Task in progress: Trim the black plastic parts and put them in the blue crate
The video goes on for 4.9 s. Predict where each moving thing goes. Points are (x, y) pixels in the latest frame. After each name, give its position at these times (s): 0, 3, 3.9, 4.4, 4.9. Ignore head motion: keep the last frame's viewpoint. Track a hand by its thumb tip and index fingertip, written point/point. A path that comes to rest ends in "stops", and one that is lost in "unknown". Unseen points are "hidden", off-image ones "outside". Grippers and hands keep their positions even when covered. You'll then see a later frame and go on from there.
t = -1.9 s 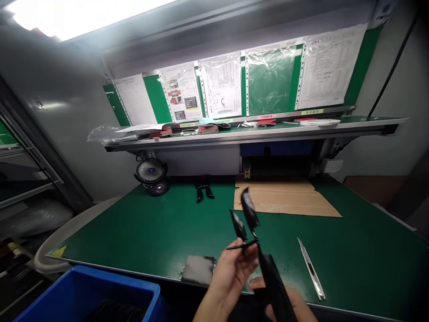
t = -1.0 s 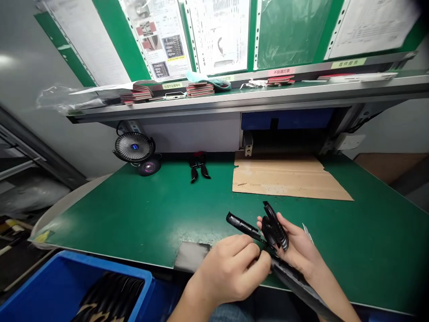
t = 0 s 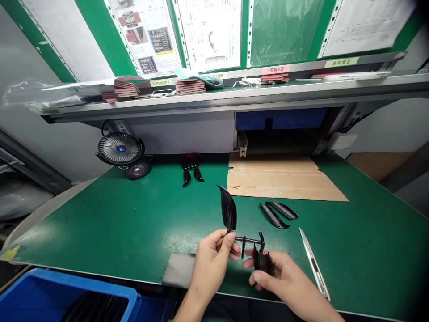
short curved black plastic part: (229, 210) (227, 237) (215, 241) (217, 240) (221, 237)
short curved black plastic part: (262, 266) (239, 228) stops
utility knife: (315, 265) (265, 277) (247, 273) (248, 267) (260, 266)
left hand: (234, 236)/(237, 242) (216, 215)/(223, 224) (207, 222)/(219, 232) (207, 222)/(216, 230) (214, 225)/(227, 235)
right hand: (257, 269)/(247, 260) (266, 284)/(255, 259) (246, 275)/(243, 284) (250, 274)/(246, 264) (232, 254)/(232, 262)

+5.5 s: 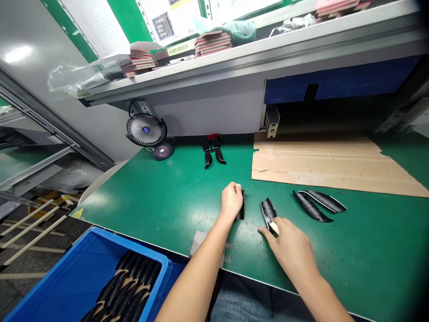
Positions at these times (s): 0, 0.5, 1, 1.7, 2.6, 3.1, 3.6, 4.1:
short curved black plastic part: (241, 204) (233, 204) (233, 204) (233, 204) (233, 204) (233, 205) (236, 222) (261, 243)
short curved black plastic part: (269, 213) (283, 283) (246, 235) (251, 238) (251, 237) (219, 206) (214, 203) (214, 203)
utility knife: (273, 228) (275, 245) (279, 272) (275, 265) (284, 261) (245, 218) (294, 247) (313, 265)
left hand: (241, 184)/(239, 189) (298, 233)/(311, 263) (231, 198)/(238, 210) (230, 202)/(244, 217) (228, 196)/(238, 209) (216, 186)/(215, 184) (256, 230)/(262, 218) (271, 248)/(281, 245)

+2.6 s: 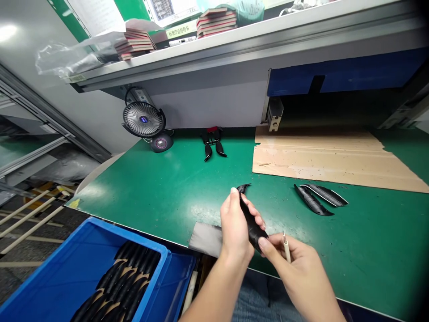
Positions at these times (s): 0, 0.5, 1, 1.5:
short curved black plastic part: (243, 189) (237, 196) (253, 212) (272, 229)
short curved black plastic part: (253, 227) (219, 198) (215, 194) (215, 194)
utility knife: (287, 251) (245, 210) (299, 237) (321, 254)
left hand: (230, 186)/(241, 199) (216, 178)/(215, 176) (261, 219)/(266, 208) (277, 237)/(287, 234)
right hand: (263, 243)/(264, 257) (243, 211)/(237, 199) (271, 220)/(268, 218) (287, 238)/(280, 247)

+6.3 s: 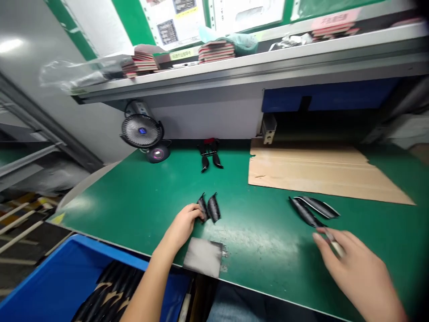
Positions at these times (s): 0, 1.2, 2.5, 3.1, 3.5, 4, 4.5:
short curved black plastic part: (202, 207) (212, 205) stops
long curved black plastic part: hidden (271, 248) (264, 258) (266, 265) (263, 237) (278, 243) (309, 224)
utility knife: hidden (321, 277) (286, 268) (318, 296) (345, 300) (331, 279) (359, 226)
left hand: (196, 215)/(205, 221) (251, 212)/(259, 239) (242, 218)/(247, 250) (255, 225)/(263, 257) (247, 212)/(247, 225) (264, 216)/(270, 226) (287, 226)/(272, 214)

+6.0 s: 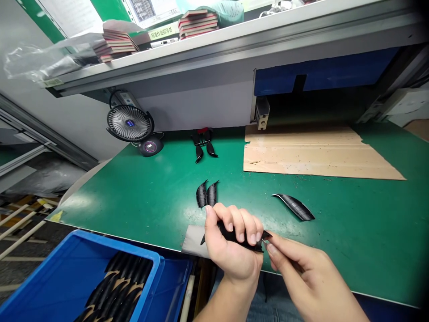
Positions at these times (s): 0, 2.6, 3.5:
short curved black plastic part: (202, 194) (207, 254) (195, 252)
long curved black plastic part: (238, 237) (278, 218) (278, 218)
utility knife: (269, 245) hidden (274, 260)
left hand: (209, 208)/(231, 233) (187, 255)/(184, 253) (160, 224)/(158, 221)

